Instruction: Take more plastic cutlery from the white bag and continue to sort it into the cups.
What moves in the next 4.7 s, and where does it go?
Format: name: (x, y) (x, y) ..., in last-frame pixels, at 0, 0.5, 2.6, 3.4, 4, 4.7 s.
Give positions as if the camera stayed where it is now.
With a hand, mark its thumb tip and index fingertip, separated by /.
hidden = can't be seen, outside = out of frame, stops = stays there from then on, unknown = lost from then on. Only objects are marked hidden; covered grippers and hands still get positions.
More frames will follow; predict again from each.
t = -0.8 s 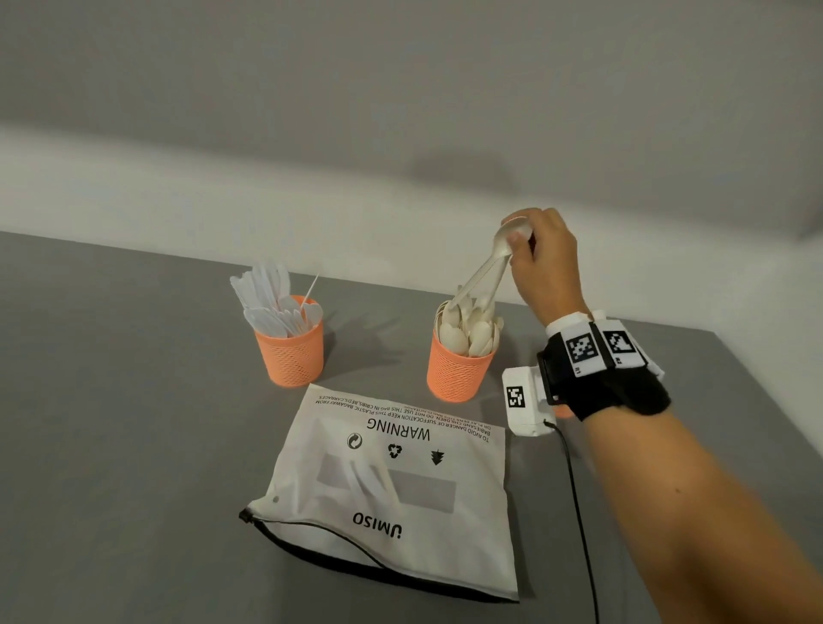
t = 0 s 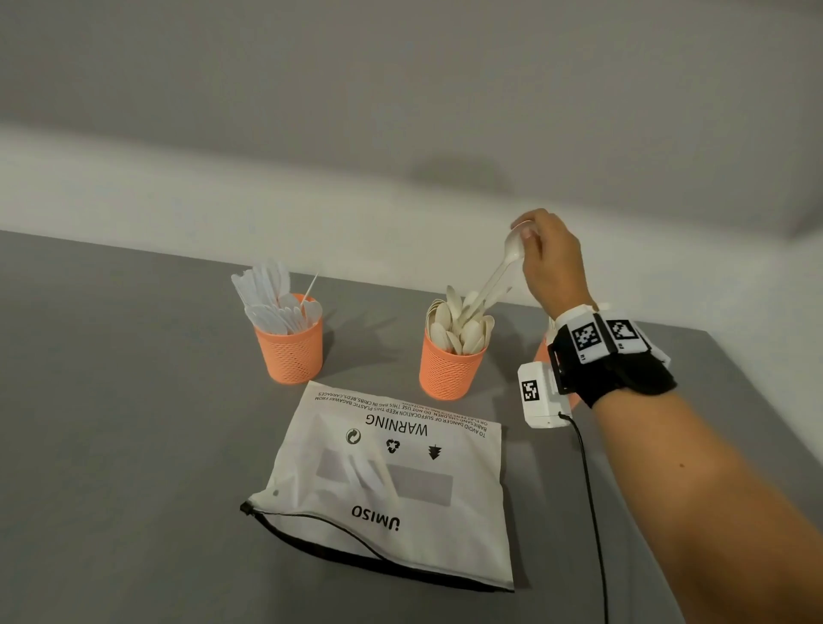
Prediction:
white zip bag: (388, 482) (388, 482) (388, 482) (457, 454) (435, 447) (398, 475)

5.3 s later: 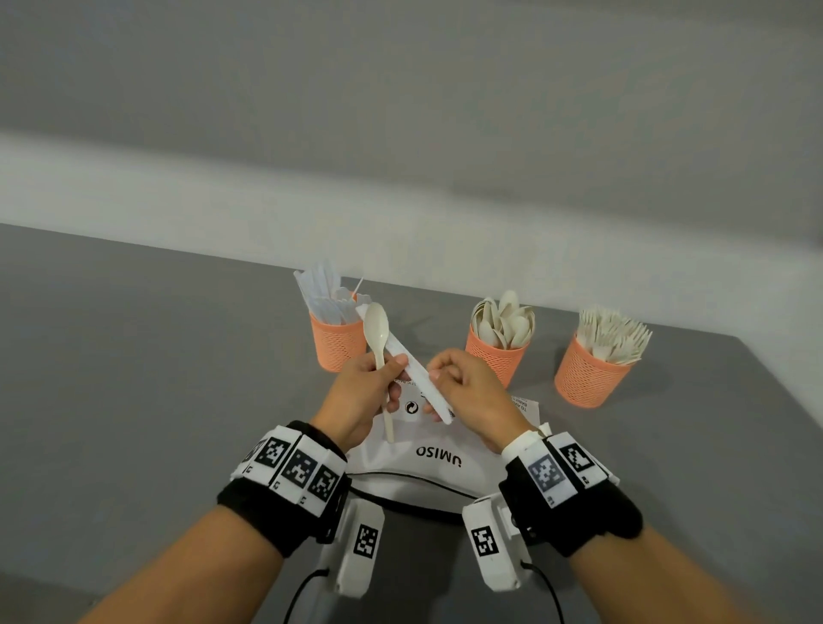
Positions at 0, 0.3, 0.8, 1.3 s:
cream plastic spoon: (381, 360) (383, 355) (360, 366) (291, 320)
pair of white plastic knives: (410, 367) (409, 361) (397, 366) (428, 224)
left hand: (403, 356)/(406, 368) (406, 354)/(403, 366) (387, 359)/(395, 363) (302, 312)/(328, 307)
right hand: (429, 369)/(423, 375) (400, 376)/(401, 358) (384, 381)/(373, 357) (410, 226)/(404, 220)

